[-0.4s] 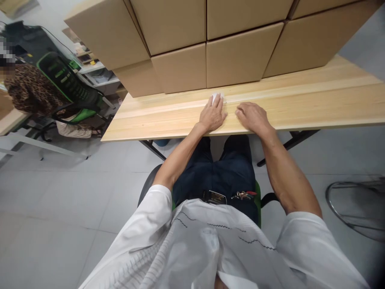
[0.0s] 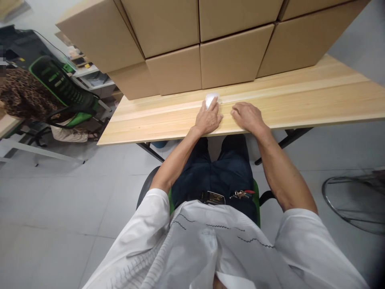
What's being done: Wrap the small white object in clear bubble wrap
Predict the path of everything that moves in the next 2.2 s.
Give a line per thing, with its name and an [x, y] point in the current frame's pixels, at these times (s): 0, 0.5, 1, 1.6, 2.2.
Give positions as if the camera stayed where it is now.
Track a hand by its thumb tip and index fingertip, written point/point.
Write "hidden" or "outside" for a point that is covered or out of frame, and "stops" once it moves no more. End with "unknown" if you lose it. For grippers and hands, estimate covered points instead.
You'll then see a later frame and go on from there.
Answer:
left hand: [222, 115]/[224, 103] [222, 119]/[224, 108] [219, 112]/[217, 98] [220, 95]/[216, 91] [189, 115]/[189, 123]
right hand: [233, 111]/[230, 114] [233, 110]/[230, 113] [230, 110]/[228, 113] [232, 110]/[228, 113] [203, 114]/[205, 105]

